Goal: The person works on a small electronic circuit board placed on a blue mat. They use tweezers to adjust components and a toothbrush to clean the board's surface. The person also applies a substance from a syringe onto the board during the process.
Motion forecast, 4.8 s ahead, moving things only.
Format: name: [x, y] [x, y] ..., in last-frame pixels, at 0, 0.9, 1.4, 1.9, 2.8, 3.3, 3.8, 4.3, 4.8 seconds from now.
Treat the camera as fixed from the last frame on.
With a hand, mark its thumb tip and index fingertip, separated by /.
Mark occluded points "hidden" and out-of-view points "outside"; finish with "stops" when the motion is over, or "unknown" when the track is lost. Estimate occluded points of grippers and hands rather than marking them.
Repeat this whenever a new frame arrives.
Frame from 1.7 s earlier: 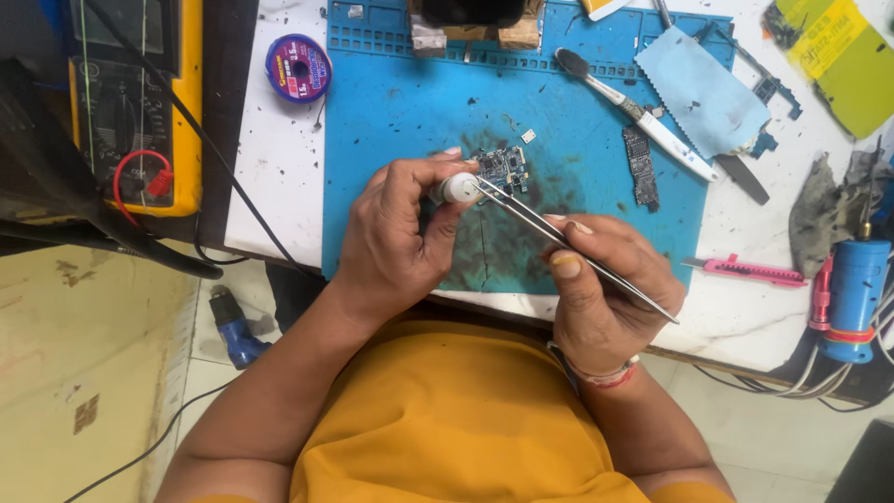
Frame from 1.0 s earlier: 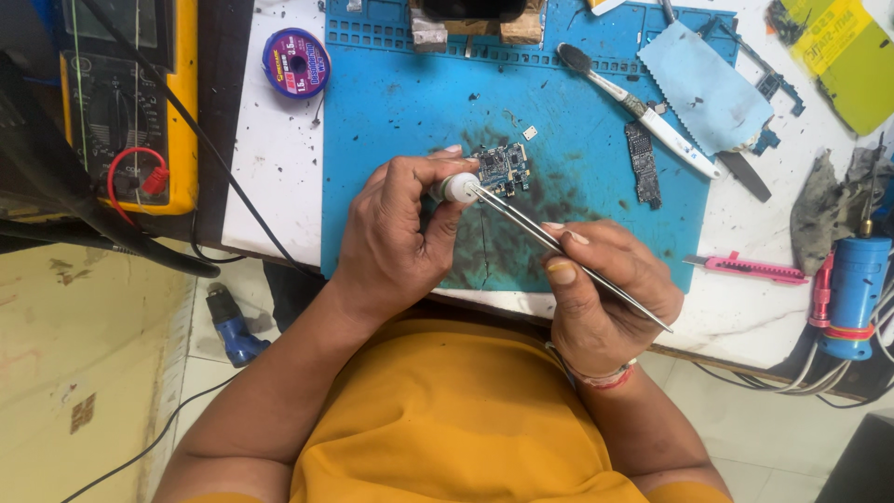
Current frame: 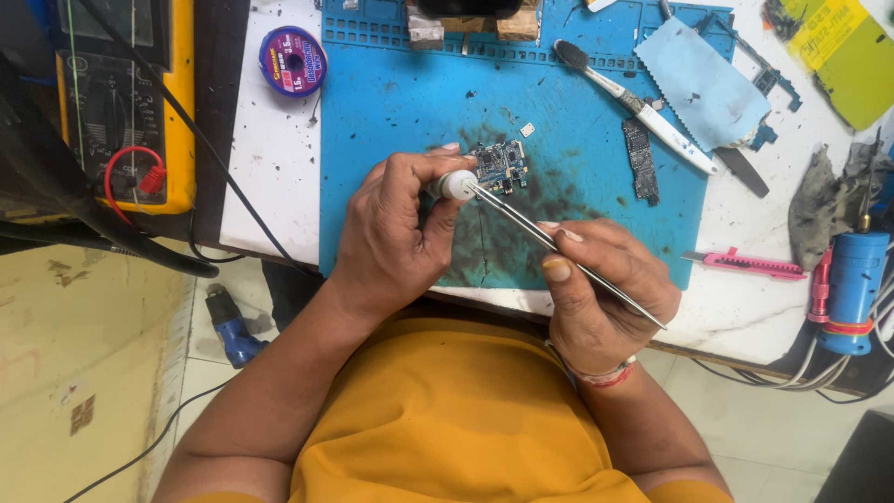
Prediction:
metal tweezers: [566, 256] [620, 259] [621, 252] [630, 249] [643, 243] [639, 245] [597, 250] stops
clear plastic syringe: [450, 186] [456, 170] [461, 187] hidden hidden [451, 158] [373, 90] [359, 98] [359, 98]
small blue-green circuit board: [499, 165] [499, 165] [499, 165] [499, 165] [499, 165] [499, 165] [499, 165] [495, 184] [497, 184]
left hand: [473, 188]/[451, 171] [446, 182]/[446, 150] [437, 184]/[480, 169] [495, 178]/[499, 178] [510, 180]/[497, 194] [431, 151]/[468, 159] [400, 168]/[397, 116] [499, 227]/[479, 172] [498, 226]/[478, 174]
right hand: [550, 258]/[565, 233] [615, 264]/[630, 242] [603, 247]/[618, 225] [613, 247]/[628, 222] [635, 242]/[647, 215] [622, 243]/[636, 217] [571, 239]/[577, 220] [568, 239]/[579, 220] [577, 240]/[587, 226]

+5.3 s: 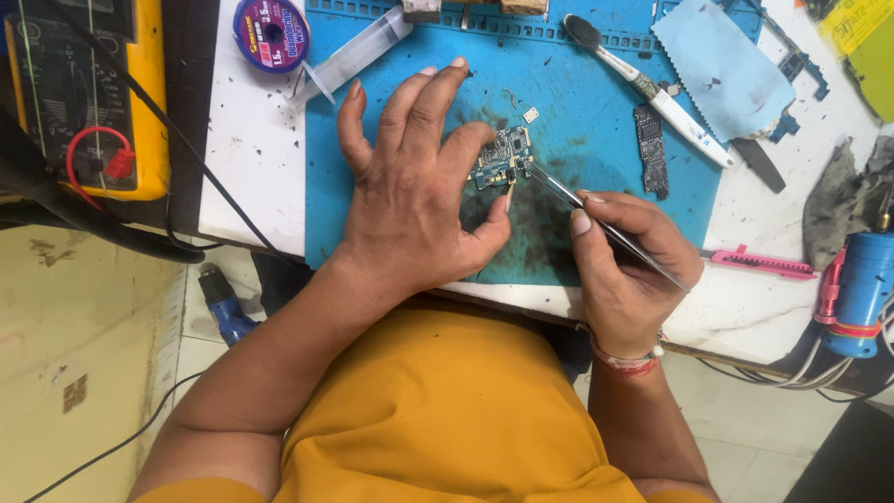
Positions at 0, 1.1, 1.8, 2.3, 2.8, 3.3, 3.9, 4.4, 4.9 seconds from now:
metal tweezers: [606, 226] [606, 225] [605, 225] [588, 232] [573, 239] [595, 233] stops
right hand: [584, 217]/[594, 205] [580, 216]/[590, 200] [579, 214]/[589, 198] [567, 216]/[580, 205] [556, 220]/[570, 208] [576, 220]/[597, 204] [580, 226]/[592, 211] [584, 226]/[598, 212] [579, 226]/[591, 215]

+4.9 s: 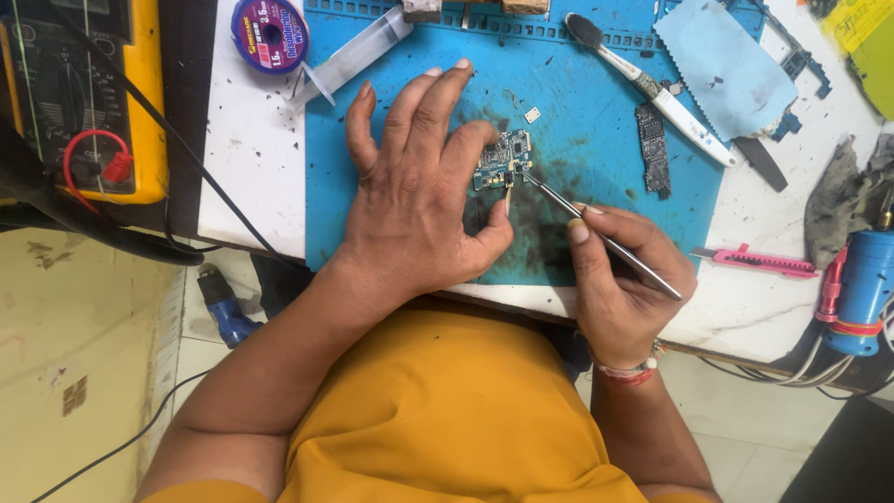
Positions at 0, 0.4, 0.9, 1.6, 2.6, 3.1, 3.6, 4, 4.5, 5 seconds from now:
small blue-green circuit board: [500, 161] [499, 163] [498, 162] [499, 159] [506, 144] stops
right hand: [579, 228]/[592, 216] [578, 228]/[590, 216] [576, 227]/[589, 215] [578, 223]/[588, 209] [567, 222]/[579, 210] [564, 221]/[576, 211] [565, 219]/[576, 209] [561, 220]/[575, 208] [564, 220]/[576, 210] [582, 209]/[597, 192]

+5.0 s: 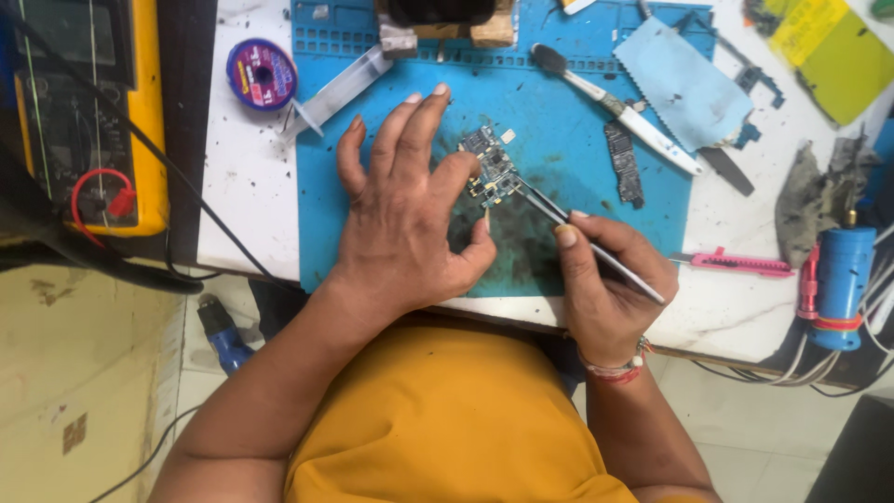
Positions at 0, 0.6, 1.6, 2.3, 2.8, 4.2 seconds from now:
metal tweezers: [590, 240] [700, 68] stops
white toothbrush: [616, 108] [616, 108] [580, 210] [561, 237] [559, 242] [552, 192]
left hand: [479, 225]/[463, 173] [477, 226]/[460, 175] [477, 228]/[463, 176] [481, 224]/[466, 178] [479, 226]/[463, 176] [484, 229]/[468, 150]
right hand: [565, 226]/[578, 210] [707, 270]/[715, 239] [587, 213]/[576, 191] [552, 250]/[517, 213] [555, 256]/[519, 219] [576, 206]/[541, 195]

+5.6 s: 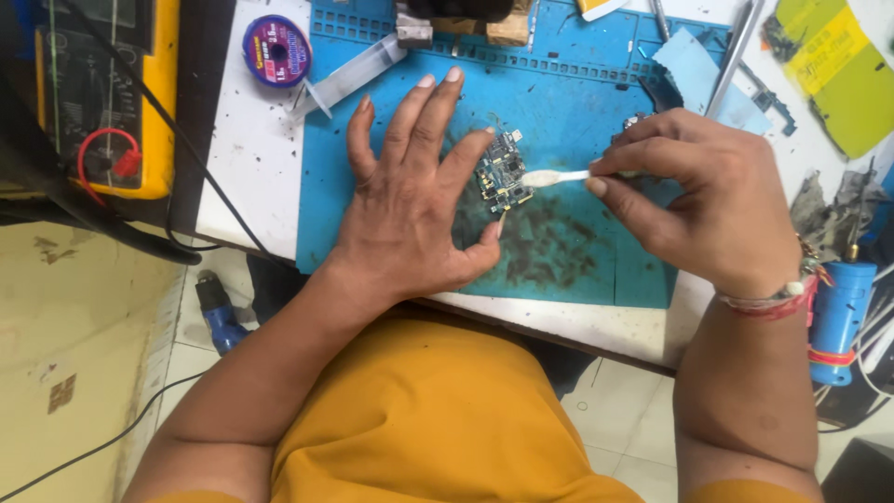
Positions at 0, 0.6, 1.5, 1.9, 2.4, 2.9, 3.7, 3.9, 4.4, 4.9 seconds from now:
small blue-green circuit board: [501, 172] [502, 169] [505, 170] [503, 174] [506, 173] [506, 173] [504, 176] [505, 171] [508, 200] [500, 195]
white toothbrush: [615, 172] [571, 194] [578, 195] [554, 205] [598, 188] [588, 199] [573, 199] [588, 206] [620, 182] [603, 206]
left hand: [492, 229]/[483, 140] [492, 227]/[484, 140] [494, 227]/[489, 144] [496, 228]/[492, 143] [493, 231]/[490, 142] [493, 230]/[491, 142] [492, 232]/[492, 146] [494, 231]/[490, 147] [495, 234]/[496, 175] [498, 233]/[481, 176]
right hand: [611, 190]/[615, 173] [564, 209]/[565, 194] [563, 203]/[558, 198] [558, 216]/[548, 206] [585, 197]/[589, 184] [576, 209]/[576, 196] [558, 215]/[553, 202] [575, 218]/[570, 206] [603, 191]/[604, 171] [590, 219]/[587, 203]

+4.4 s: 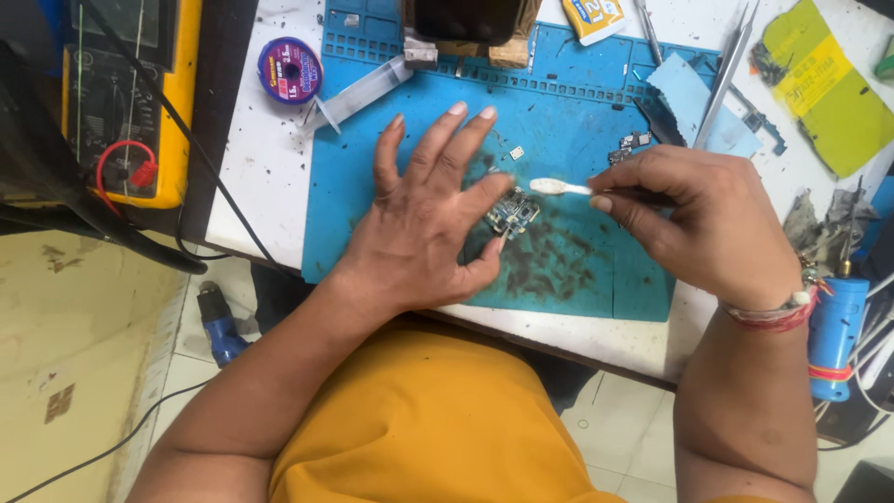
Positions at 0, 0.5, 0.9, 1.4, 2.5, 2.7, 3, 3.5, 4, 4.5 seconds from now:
white toothbrush: [617, 194] [601, 216] [591, 213] [598, 216] [597, 216] [586, 221] [599, 215] [594, 205] [593, 218] [622, 203]
right hand: [601, 202]/[602, 183] [589, 230]/[585, 214] [588, 227]/[578, 216] [582, 225]/[574, 213] [583, 225]/[568, 214] [576, 231]/[566, 221] [583, 229]/[577, 219] [587, 219]/[579, 211] [588, 226]/[577, 218] [613, 210]/[610, 196]

